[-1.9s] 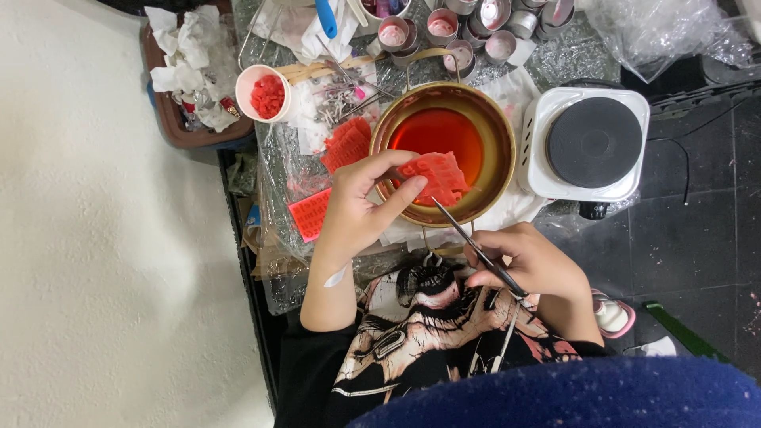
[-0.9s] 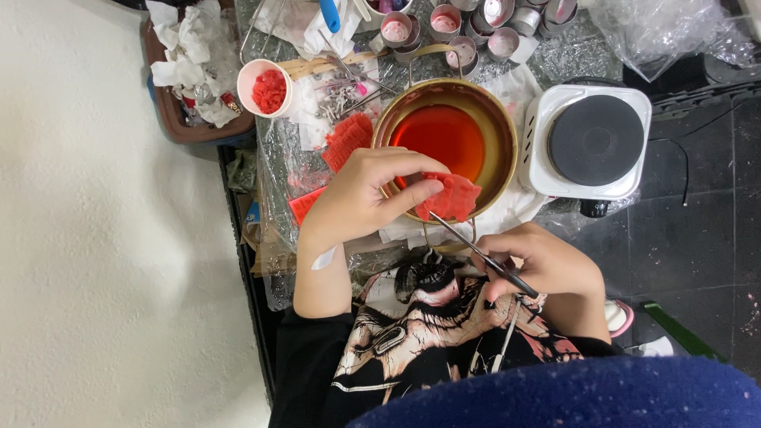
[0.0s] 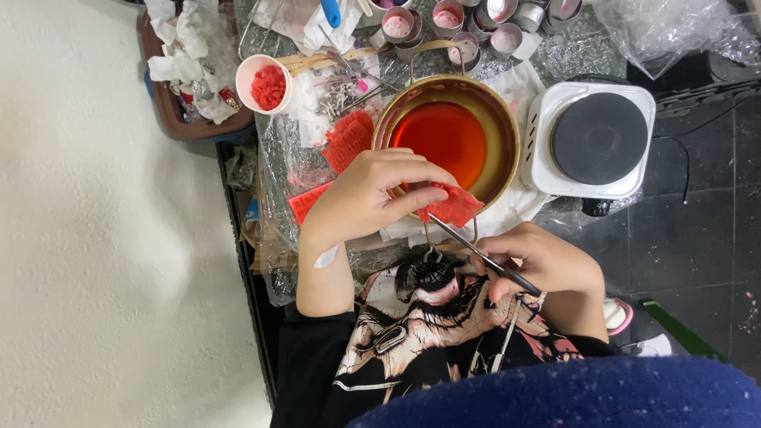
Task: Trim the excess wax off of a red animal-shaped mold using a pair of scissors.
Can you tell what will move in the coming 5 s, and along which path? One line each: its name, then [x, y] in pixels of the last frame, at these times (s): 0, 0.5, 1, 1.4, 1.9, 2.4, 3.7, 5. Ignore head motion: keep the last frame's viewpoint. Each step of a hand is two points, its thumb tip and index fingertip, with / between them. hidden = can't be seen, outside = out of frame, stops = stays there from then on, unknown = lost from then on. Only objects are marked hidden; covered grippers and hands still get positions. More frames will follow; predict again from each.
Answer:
red molded wax sheet: [453, 204] [454, 207] [474, 186] [469, 181] [469, 178] [415, 164] [363, 185] [405, 208]
black-handled scissors: [485, 257] [485, 257] [492, 246] [490, 245] [490, 243] [457, 233] [451, 235] [437, 257]
left hand: [444, 199]/[453, 180] [448, 202]/[459, 189] [447, 211]/[437, 189] [441, 206]/[439, 184] [438, 198]/[440, 175] [393, 182]/[390, 165] [349, 183]/[344, 167] [386, 209]/[378, 194]
right hand: [494, 300]/[488, 273] [489, 299]/[490, 272] [495, 289]/[496, 266] [492, 290]/[495, 265] [499, 287]/[490, 261] [470, 271]/[456, 258] [458, 274]/[444, 251] [442, 305]/[440, 278]

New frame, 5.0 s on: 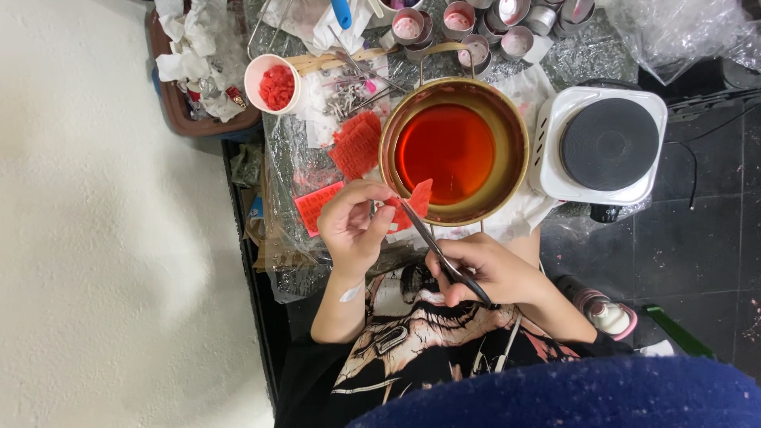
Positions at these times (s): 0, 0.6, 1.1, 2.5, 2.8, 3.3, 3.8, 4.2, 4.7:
red molded wax sheet: [410, 206] [409, 205] [435, 213] [438, 154] [427, 147] [434, 152] [434, 157] [431, 161] [430, 165]
black-handled scissors: [441, 256] [441, 255] [518, 198] [559, 183] [498, 228] [477, 237] [474, 235] stops
left hand: [390, 206]/[383, 192] [392, 207]/[386, 192] [415, 209]/[409, 197] [429, 167]/[423, 150] [425, 166]/[414, 140] [436, 171]/[425, 151] [441, 176]/[431, 156] [441, 177]/[428, 163] [441, 182]/[425, 168]
right hand: [446, 304]/[444, 277] [442, 303]/[445, 277] [461, 230]/[482, 199] [538, 217]/[530, 187] [488, 255]/[486, 242] [460, 265]/[468, 255] [459, 263]/[468, 257] [453, 265]/[462, 257] [449, 268]/[460, 254]

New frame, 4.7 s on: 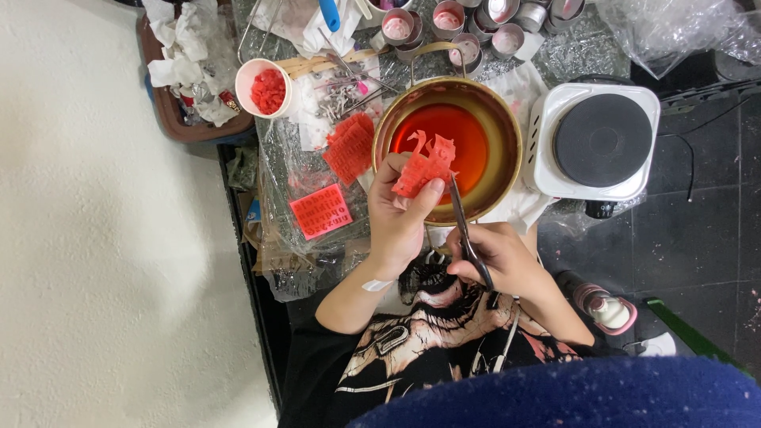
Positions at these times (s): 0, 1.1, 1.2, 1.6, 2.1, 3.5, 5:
red molded wax sheet: [424, 169] [432, 173] [432, 178] [438, 184] [447, 192] [448, 194] [388, 169]
black-handled scissors: [466, 240] [475, 244] [478, 247] [480, 255] [485, 258] [491, 258] [472, 220]
left hand: [436, 186]/[419, 172] [430, 190]/[422, 164] [427, 193]/[422, 167] [429, 197]/[431, 175] [434, 198]/[440, 181] [438, 192]/[439, 180] [379, 168]/[385, 159]
right hand: [447, 271]/[458, 257] [463, 283]/[471, 258] [467, 283]/[475, 260] [475, 295]/[482, 269] [478, 296]/[483, 270] [498, 303]/[493, 272] [450, 272]/[458, 248]

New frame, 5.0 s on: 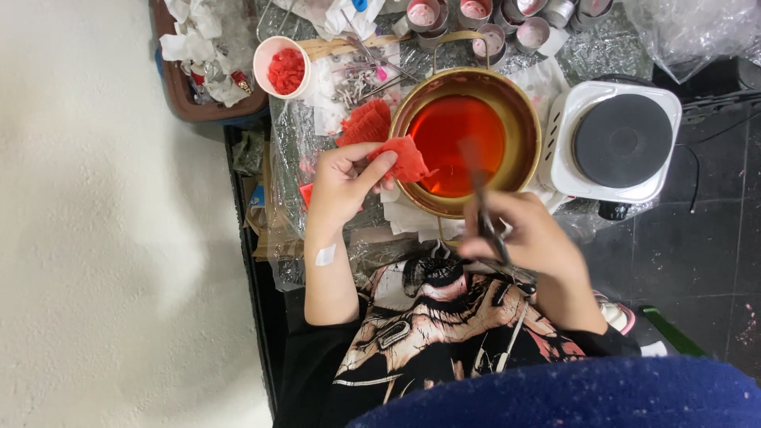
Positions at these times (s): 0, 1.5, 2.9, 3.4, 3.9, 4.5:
red molded wax sheet: [403, 159] [375, 137] stops
black-handled scissors: [485, 216] [544, 162] [544, 157] [546, 163] [541, 170] [544, 161]
left hand: [392, 158]/[397, 149] [457, 188]/[452, 171] [439, 173]/[456, 157] [462, 191]/[462, 181] [461, 190]/[458, 181] [466, 190]/[466, 178]
right hand: [459, 268]/[468, 244] [476, 177]/[513, 164] [481, 181]/[516, 167] stops

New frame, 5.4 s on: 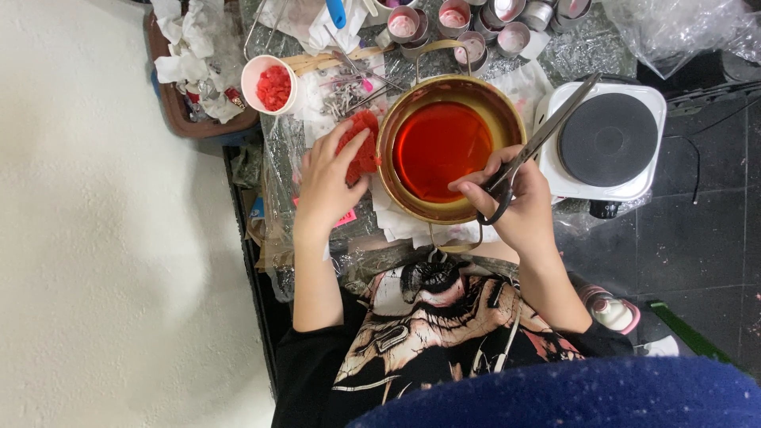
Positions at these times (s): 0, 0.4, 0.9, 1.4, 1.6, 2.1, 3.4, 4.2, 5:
red molded wax sheet: [363, 151] [354, 155] [429, 174] [429, 173] [429, 178] [447, 159] [403, 157] [415, 166] [415, 169]
black-handled scissors: [521, 157] [512, 158] [505, 154] [517, 153] [513, 156] [532, 153] [471, 227] [460, 231] [456, 234]
left hand: [364, 178]/[366, 133] [348, 156]/[351, 133] [415, 186]/[435, 145] [425, 184]/[401, 128] [425, 187]/[418, 151] [418, 171]/[417, 140] [406, 161]/[406, 149] [422, 173]/[412, 164] [423, 174]/[411, 166]
right hand: [466, 187]/[492, 172] [458, 188]/[484, 171] [446, 189]/[475, 165] [462, 185]/[490, 164] [461, 194]/[486, 167] [475, 181]/[508, 159] [461, 251]/[467, 246] [444, 253]/[453, 246] [442, 268]/[450, 248]

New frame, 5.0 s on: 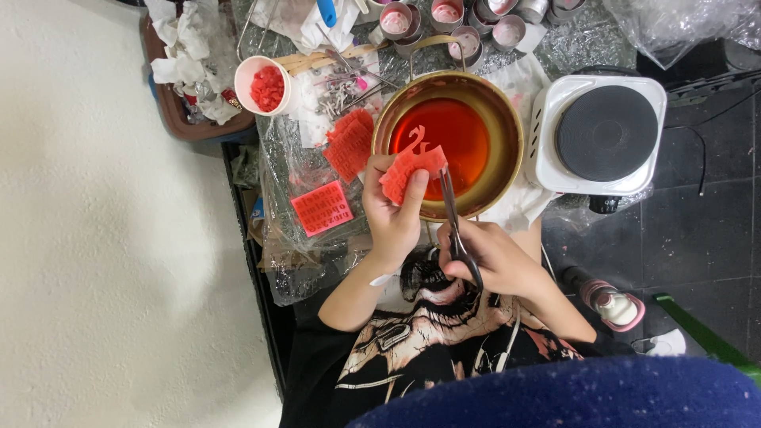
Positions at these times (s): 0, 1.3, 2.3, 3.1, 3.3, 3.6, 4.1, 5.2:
red molded wax sheet: [411, 170] [415, 184] [415, 174] [423, 184] [428, 191] [437, 197] [447, 197] [453, 196]
black-handled scissors: [455, 234] [453, 237] [456, 249] [459, 255] [460, 258] [462, 259] [467, 259] [475, 264]
left hand: [420, 174]/[408, 166] [426, 186]/[415, 175] [405, 176]/[398, 158] [410, 183]/[406, 162] [413, 183]/[416, 167] [419, 190]/[427, 175] [432, 196]/[434, 179] [416, 230]/[422, 206]
right hand: [442, 268]/[450, 247] [441, 274]/[446, 252] [459, 299]/[452, 267] [455, 295]/[460, 268] [461, 302]/[466, 274] [464, 303]/[467, 275] [470, 306]/[473, 273] [488, 312]/[491, 286]

